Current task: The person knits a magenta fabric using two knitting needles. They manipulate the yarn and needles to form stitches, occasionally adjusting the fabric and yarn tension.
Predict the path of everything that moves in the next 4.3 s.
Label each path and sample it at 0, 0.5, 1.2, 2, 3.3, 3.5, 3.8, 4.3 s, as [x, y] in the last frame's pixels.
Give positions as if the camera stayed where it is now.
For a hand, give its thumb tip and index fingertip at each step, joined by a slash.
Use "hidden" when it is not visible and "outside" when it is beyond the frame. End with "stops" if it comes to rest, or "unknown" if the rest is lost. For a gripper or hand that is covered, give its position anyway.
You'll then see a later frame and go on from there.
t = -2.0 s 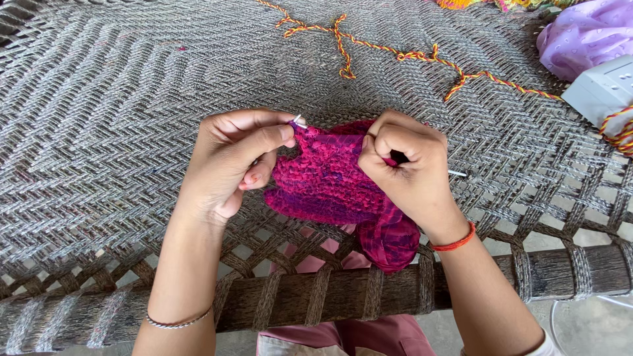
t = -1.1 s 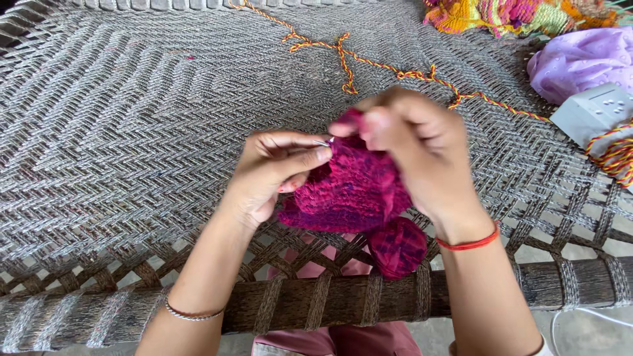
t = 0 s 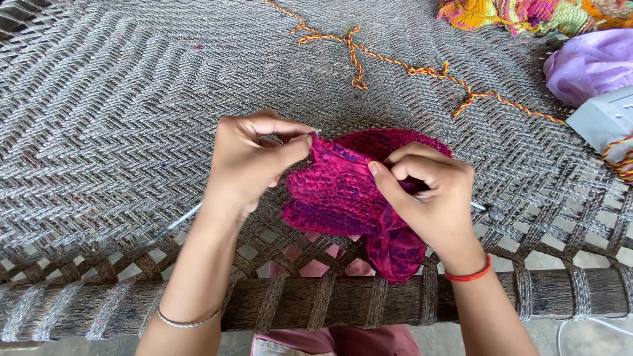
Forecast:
magenta knitted fabric: [348, 186] [360, 169] [350, 171] [341, 182] [352, 187] [356, 186] stops
grey knitting needle: [229, 185] [283, 176] [269, 150] [277, 152] [257, 166] [246, 164] [231, 167] [242, 173]
grey knitting needle with knob: [401, 173] [387, 142] [374, 142] [378, 152] [389, 157] [391, 157] [391, 162] [391, 154]
left hand: [306, 142]/[309, 130] [329, 134]/[330, 119] [315, 121]/[315, 113] [321, 128]/[324, 122] [311, 145]/[320, 125] [308, 149]/[317, 129] [300, 164]/[319, 146] [301, 146]/[325, 131]
right hand: [378, 167]/[397, 185] [380, 138]/[399, 158] [387, 119]/[379, 132] [353, 153]/[350, 143] [364, 151]/[366, 142] [369, 150]/[370, 139] [367, 158]/[369, 150] [373, 150]/[374, 141]

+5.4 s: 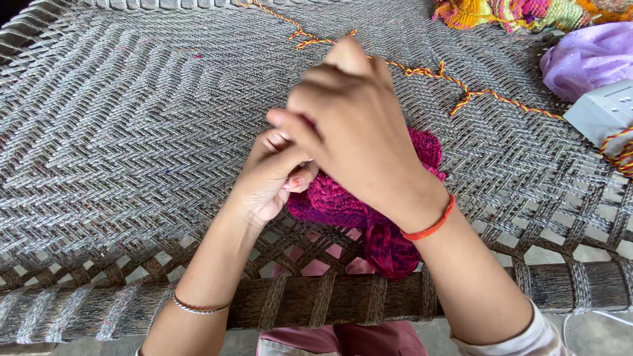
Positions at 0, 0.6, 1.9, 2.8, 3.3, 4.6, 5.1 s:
magenta knitted fabric: [334, 201] [344, 186] [406, 166] [377, 163] [394, 163] [357, 174] [357, 186]
grey knitting needle: hidden [274, 191] [327, 167] [312, 153] [318, 152] [303, 143] [300, 156]
grey knitting needle with knob: [396, 158] [379, 157] [433, 139] [428, 135] [434, 130] [402, 147] [410, 161]
left hand: [317, 141]/[315, 143] [305, 135]/[321, 138] [393, 119]/[394, 113] [357, 126]/[378, 101] [372, 128]/[398, 101] [348, 113]/[354, 96] [356, 141]/[366, 132]
right hand: [272, 124]/[305, 124] [365, 153]/[375, 161] [419, 123]/[429, 141] [423, 129]/[437, 152] [431, 126]/[442, 148] [392, 140]/[401, 158] [385, 153]/[402, 169]

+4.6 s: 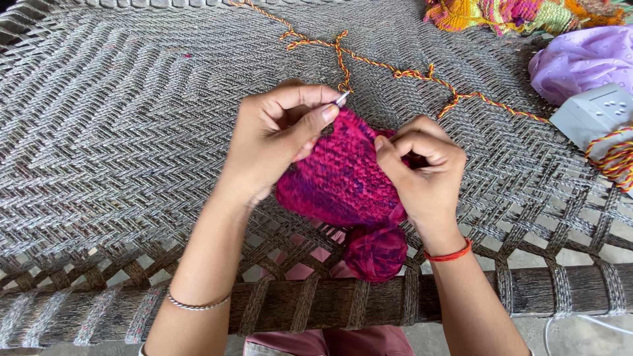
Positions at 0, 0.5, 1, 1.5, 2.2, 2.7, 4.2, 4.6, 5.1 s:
magenta knitted fabric: [341, 176] [342, 187] [345, 195] [337, 202] [318, 207] [336, 192] [357, 174] [322, 161] [230, 216]
grey knitting needle: [287, 143] [284, 157] [297, 161] [294, 167] [287, 171] [281, 174] [265, 133] [250, 78] [207, 82]
grey knitting needle with knob: [388, 148] [395, 163] [389, 163] [376, 164] [353, 149] [385, 155] [426, 146] [376, 115] [226, 141]
left hand: [332, 114]/[339, 97] [340, 142]/[351, 133] [350, 151]/[353, 147] [348, 149]/[352, 148] [330, 145]/[326, 144] [320, 133]/[327, 138] [327, 126]/[342, 109] [325, 130]/[343, 97] [283, 102]/[291, 82]
right hand: [378, 142]/[387, 160] [370, 155]/[387, 171] [388, 125]/[385, 147] [369, 179]/[386, 131] [298, 164]/[336, 163] [372, 144]/[378, 145] [406, 138]/[418, 155] [349, 112]/[366, 118] [279, 126]/[271, 121]

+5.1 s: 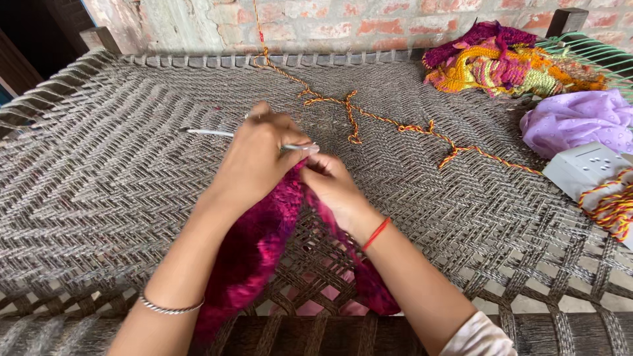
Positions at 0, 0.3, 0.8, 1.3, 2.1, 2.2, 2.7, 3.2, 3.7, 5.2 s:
magenta knitted fabric: [252, 247] [259, 248] [276, 279] [283, 252] [303, 223] [309, 220] [319, 225] [326, 222] [327, 223] [317, 230]
grey knitting needle: [247, 137] [252, 146] [325, 135] [382, 126] [408, 127] [423, 127] [436, 134] [452, 135] [455, 134] [411, 131]
grey knitting needle with knob: [257, 183] [252, 188] [275, 215] [291, 195] [260, 181] [269, 176] [288, 183] [292, 184] [294, 182] [291, 190]
left hand: [305, 153]/[312, 139] [315, 169]/[310, 164] [359, 224]/[361, 218] [338, 182]/[344, 176] [292, 182]/[292, 169] [298, 181]/[300, 166] [315, 185]/[330, 167] [314, 179]/[311, 173] [315, 182]/[320, 170] [326, 195]/[327, 167]
right hand: [298, 171]/[291, 166] [352, 161]/[359, 162] [319, 179]/[318, 167] [392, 145]/[387, 145] [400, 134]/[408, 156] [413, 131]/[419, 153] [426, 133]/[428, 148] [439, 134]/[446, 146] [442, 132]/[448, 148] [400, 127]/[405, 154]

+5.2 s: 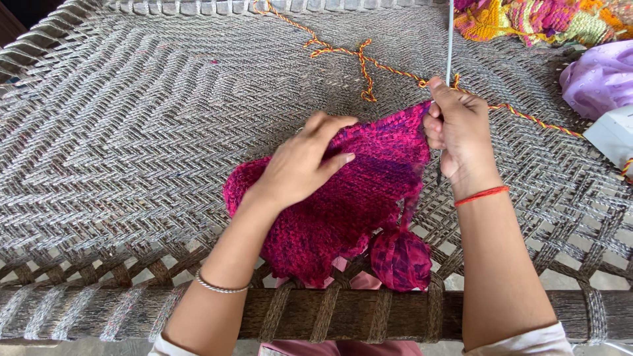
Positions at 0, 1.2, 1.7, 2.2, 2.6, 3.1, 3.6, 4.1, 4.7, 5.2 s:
magenta knitted fabric: [336, 198] [277, 217] [278, 215] [277, 216] [278, 216] [277, 215] [281, 217] [282, 215] [286, 212] [284, 217]
grey knitting needle: [448, 81] [373, 95] [420, 110] [420, 111] [422, 112] [395, 134] [398, 141] [399, 140] [390, 132] [424, 117]
grey knitting needle with knob: [307, 153] [275, 157] [274, 153] [274, 155] [274, 156] [271, 152] [280, 152] [273, 151] [264, 150] [274, 154]
left hand: [346, 159]/[347, 127] [330, 136]/[336, 114] [323, 132]/[326, 114] [325, 135]/[332, 114] [326, 141]/[335, 118] [319, 132]/[331, 105] [332, 137]/[348, 107] [325, 125]/[330, 107] [303, 113]/[308, 101] [323, 132]/[325, 120]
right hand: [435, 77]/[439, 110] [377, 105]/[370, 90] [406, 115]/[417, 108] [403, 119]/[415, 113] [403, 121]/[415, 115] [373, 134]/[369, 130] [353, 131]/[345, 144] [353, 129]/[343, 138] [358, 129]/[355, 126] [370, 133]/[374, 119]

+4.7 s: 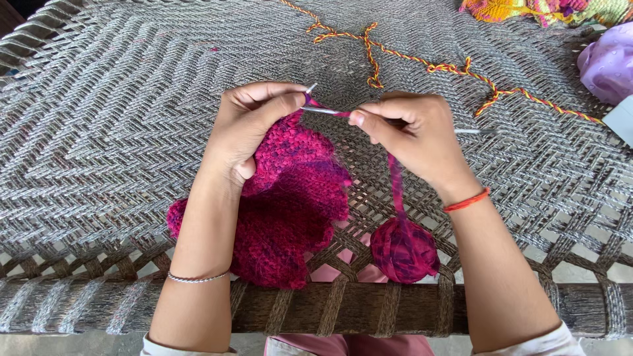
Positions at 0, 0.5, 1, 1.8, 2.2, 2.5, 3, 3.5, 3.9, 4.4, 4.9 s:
grey knitting needle: [391, 121] [428, 103] [392, 111] [396, 105] [397, 105] [393, 109] [418, 100] [423, 99] [436, 96] [439, 92] [404, 105]
grey knitting needle with knob: [257, 143] [268, 147] [259, 142] [265, 139] [263, 142] [266, 142] [267, 148] [270, 149] [270, 150] [269, 150] [268, 141]
left hand: [298, 103]/[302, 90] [320, 122]/[321, 110] [306, 106]/[305, 90] [314, 101]/[321, 82] [319, 109]/[317, 83] [318, 113]/[319, 88] [324, 120]/[325, 98] [329, 125]/[329, 101] [332, 131]/[334, 104] [332, 131]/[337, 104] [316, 104]/[316, 86]
right hand: [356, 118]/[353, 115] [369, 122]/[373, 107] [355, 110]/[353, 103] [364, 107]/[370, 98] [360, 107]/[370, 98] [359, 111]/[364, 104] [368, 109]/[377, 96] [373, 113]/[385, 100] [374, 114]/[384, 98] [369, 111]/[388, 99] [368, 101]/[375, 98]

